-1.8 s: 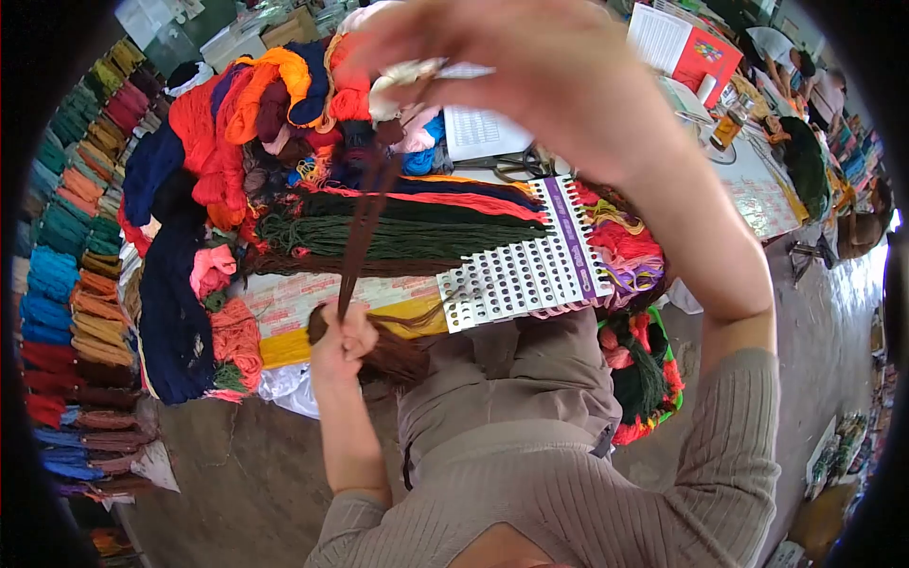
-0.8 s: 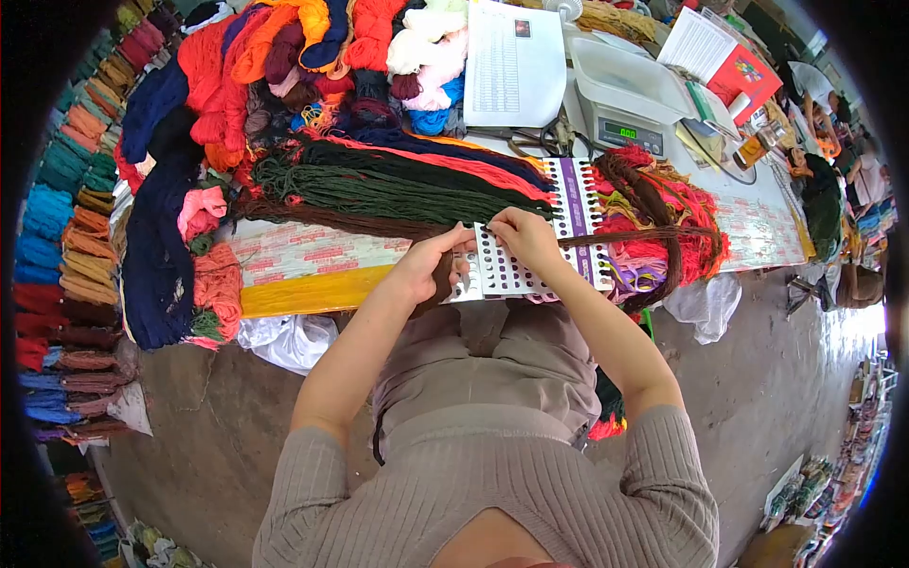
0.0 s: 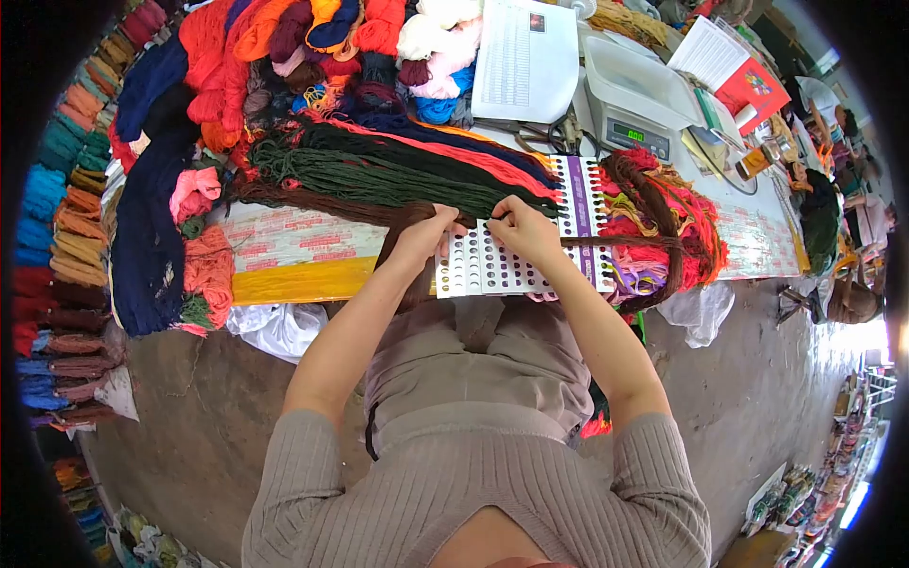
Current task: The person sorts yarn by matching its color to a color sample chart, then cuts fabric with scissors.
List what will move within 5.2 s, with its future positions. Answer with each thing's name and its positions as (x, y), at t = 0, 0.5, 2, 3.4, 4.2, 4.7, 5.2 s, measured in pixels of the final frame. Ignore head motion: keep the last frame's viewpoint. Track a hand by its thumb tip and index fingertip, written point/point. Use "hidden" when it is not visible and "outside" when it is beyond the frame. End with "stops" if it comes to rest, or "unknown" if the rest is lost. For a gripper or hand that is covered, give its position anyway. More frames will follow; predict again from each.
brown yarn bundle: (409, 239) (401, 253) (392, 255) (416, 265) (409, 264) stops
left hand: (454, 210)/(456, 216) (436, 194)/(449, 172) (395, 214)/(444, 216) (431, 227)/(486, 239) (412, 220)/(468, 223) (403, 222)/(456, 222) (404, 223)/(455, 224)
right hand: (491, 225)/(500, 219) (502, 221)/(505, 212) (484, 254)/(477, 268) (456, 265)/(452, 267) (485, 255)/(475, 267) stops

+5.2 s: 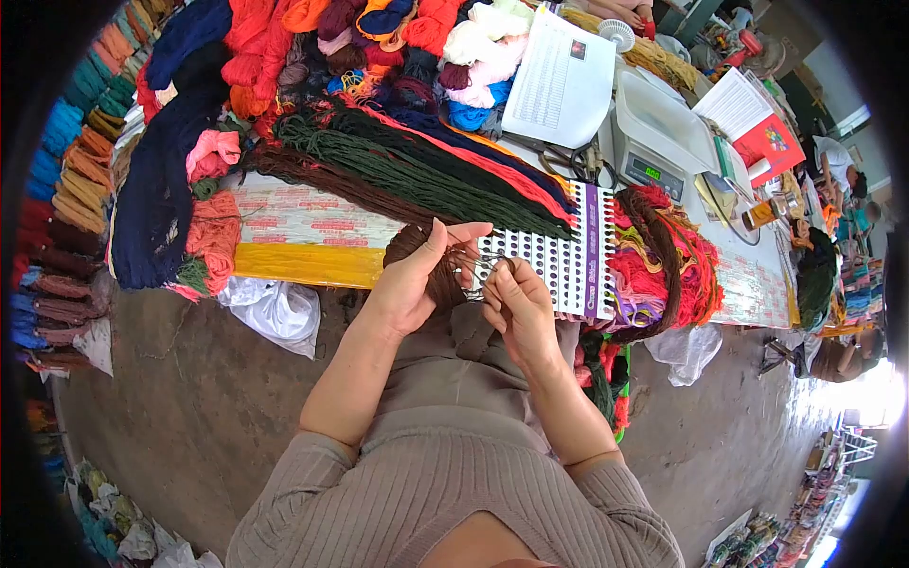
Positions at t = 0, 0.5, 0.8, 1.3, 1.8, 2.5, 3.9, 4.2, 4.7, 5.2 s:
brown yarn bundle: (428, 261) (427, 262) (426, 262) (423, 262) (433, 272) (347, 292) (466, 234) (437, 234) (417, 241) (397, 252)
left hand: (435, 220)/(482, 229) (434, 219)/(482, 229) (431, 219)/(480, 233) (433, 217)/(478, 248) (462, 242)/(509, 257) (252, 267)/(254, 286) (511, 235)/(514, 237) (484, 224)/(485, 228) (457, 173)/(466, 180) (413, 178)/(420, 184)
right hand: (507, 266)/(498, 278) (506, 265)/(494, 278) (505, 267)/(495, 281) (472, 304)/(462, 327) (471, 279)/(468, 280) (755, 212)/(733, 205) (522, 236)/(523, 237) (520, 242)/(528, 233) (521, 238)/(528, 232) (508, 247)/(523, 229)

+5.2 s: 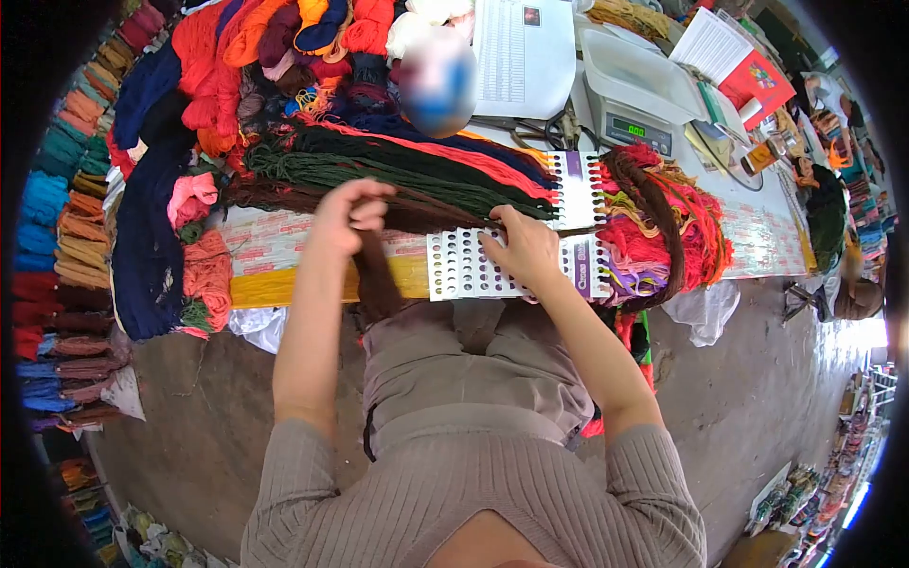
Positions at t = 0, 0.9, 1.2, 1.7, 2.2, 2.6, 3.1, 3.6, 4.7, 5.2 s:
brown yarn bundle: (372, 263) (409, 266) (393, 266) (372, 258) (374, 259) (374, 260) (402, 272) (401, 267) (257, 346) (451, 270)
white perforated thread cards: (521, 248) (501, 261) (501, 261) (501, 261) (501, 261) (501, 261) (501, 261) (501, 261) (501, 261) (526, 254)
left hand: (374, 186)/(383, 191) (416, 228)/(466, 236) (395, 227)/(449, 232) (376, 222)/(428, 218) (375, 220)/(428, 217) (376, 220)/(432, 226) (411, 233)/(468, 238) (400, 223)/(459, 218) (166, 319)/(173, 300) (465, 216)/(490, 231)
right hand: (486, 237)/(499, 216) (465, 272)/(463, 275) (476, 266)/(468, 276) (480, 269)/(472, 281) (483, 273)/(475, 287) (458, 298)/(449, 315) (466, 268)/(458, 270) (478, 261)/(472, 277) (862, 204)/(858, 211) (519, 224)/(518, 226)

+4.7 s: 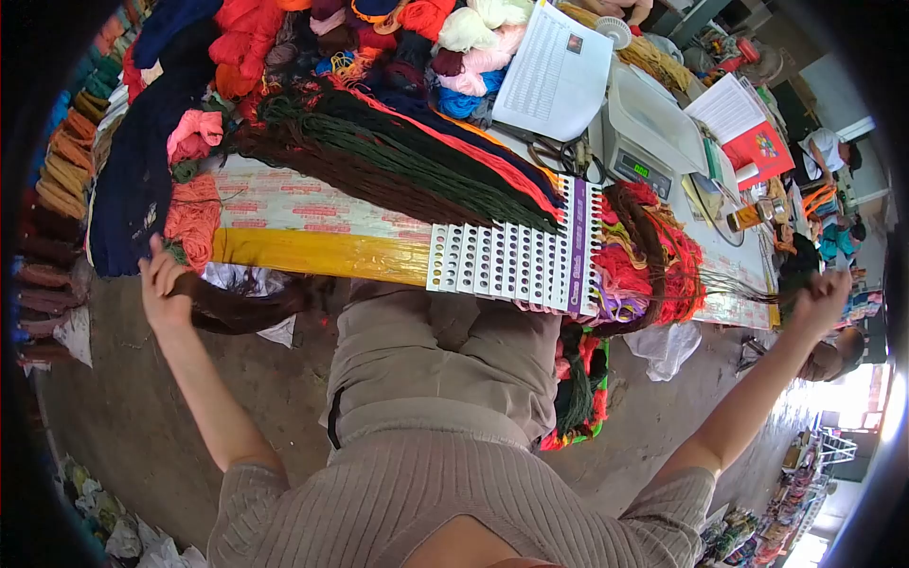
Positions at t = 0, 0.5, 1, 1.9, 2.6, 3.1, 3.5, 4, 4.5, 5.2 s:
brown yarn bundle: (234, 305) (458, 262) (462, 238) (419, 240) (273, 214) (441, 259) (447, 267) (449, 268) (415, 248) (415, 248)
white perforated thread cards: (517, 258) (540, 260) (552, 263) (535, 256) stops
left hand: (143, 257)/(156, 237) (484, 213)/(501, 233) (512, 225)/(512, 228) (479, 163)/(496, 156) (279, 120)/(274, 131) (459, 220)/(501, 237) (474, 235)/(515, 256) (470, 233)/(514, 252) (426, 203)/(479, 227) (428, 208)/(480, 237)
right hand: (837, 273)/(832, 278) (527, 232)/(524, 234) (524, 229)/(524, 234) (529, 231)/(534, 225) (510, 241)/(524, 225) (494, 279)/(491, 281) (484, 279)/(480, 280) (480, 282)/(480, 283) (514, 280)/(504, 292) (521, 288)/(512, 299)

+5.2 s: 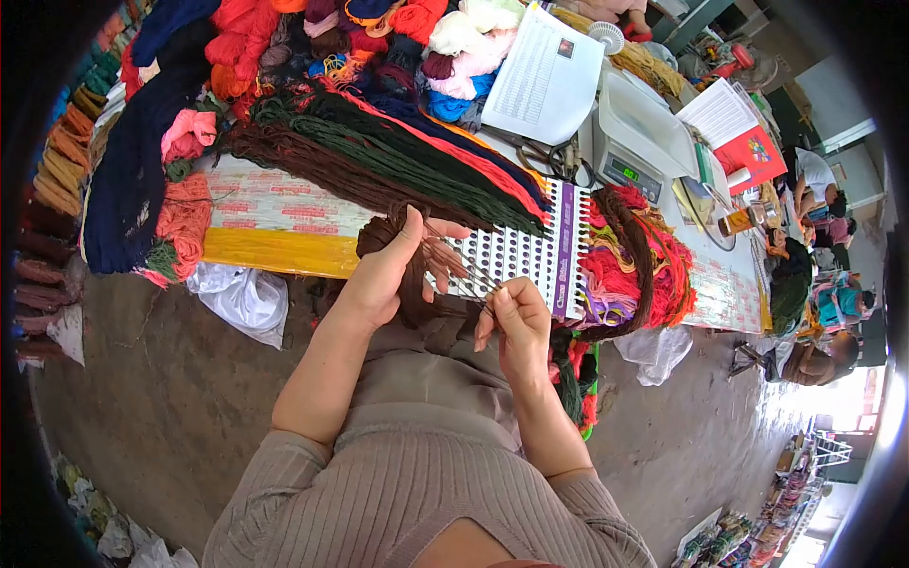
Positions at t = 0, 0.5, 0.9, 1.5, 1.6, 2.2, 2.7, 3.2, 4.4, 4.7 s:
brown yarn bundle: (398, 248) (397, 252) (406, 264) (444, 279) (444, 275) (423, 266) (377, 274) (225, 279) (467, 224) (455, 220)
white perforated thread cards: (514, 260) (514, 260) (514, 260) (514, 260) (514, 260) (514, 260) (514, 260) (514, 260) (531, 267) (526, 261)
left hand: (411, 208)/(463, 238) (408, 208)/(466, 238) (408, 208)/(453, 267) (461, 242)/(505, 257) (459, 236)/(505, 253) (431, 218)/(474, 233) (338, 213)/(338, 259) (118, 238)/(135, 206) (516, 232)/(514, 241) (496, 217)/(494, 225)
right hand: (503, 290)/(494, 300) (506, 292)/(495, 302) (542, 284)/(527, 299) (492, 282)/(485, 285) (502, 282)/(491, 285) (507, 278)/(495, 288) (600, 283)/(590, 277) (799, 364)/(793, 366) (525, 234)/(524, 234) (522, 240)/(529, 232)

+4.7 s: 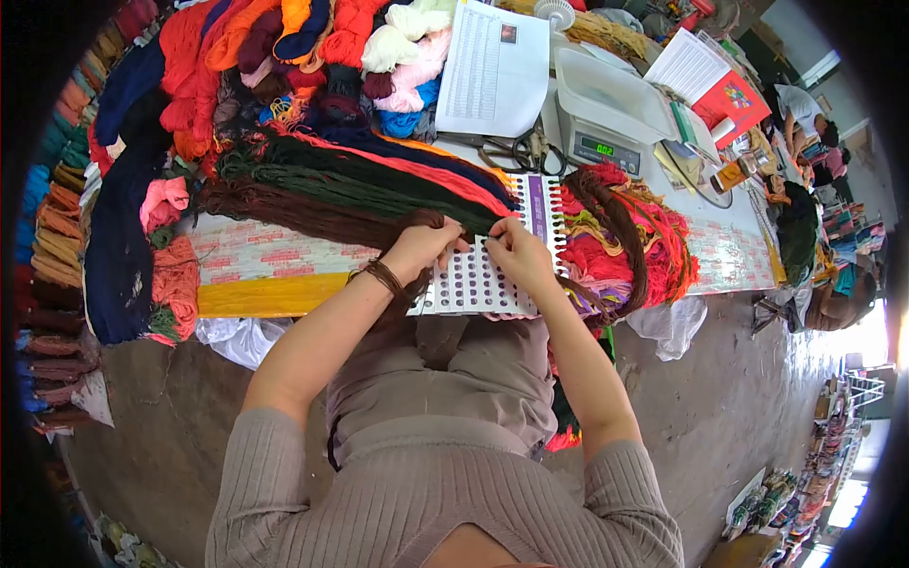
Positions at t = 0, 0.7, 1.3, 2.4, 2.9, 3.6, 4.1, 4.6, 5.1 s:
brown yarn bundle: (419, 239) (455, 248) (229, 248) (377, 279) (371, 276) (366, 279) (365, 280) (364, 281) (381, 299)
left hand: (459, 228)/(461, 235) (495, 249)/(502, 252) (228, 178)/(236, 184) (386, 243)/(434, 244) (377, 244)/(429, 250) (374, 242)/(430, 252) (371, 242)/(432, 253) (367, 241)/(427, 256) (395, 266)/(455, 279)
right hand: (491, 245)/(499, 235) (505, 240)/(509, 228) (482, 253)/(493, 234) (486, 297)/(474, 308) (483, 302)/(474, 311) (484, 301)/(475, 310) (479, 305)/(472, 314) (451, 340)/(434, 350) (448, 300)/(441, 303)

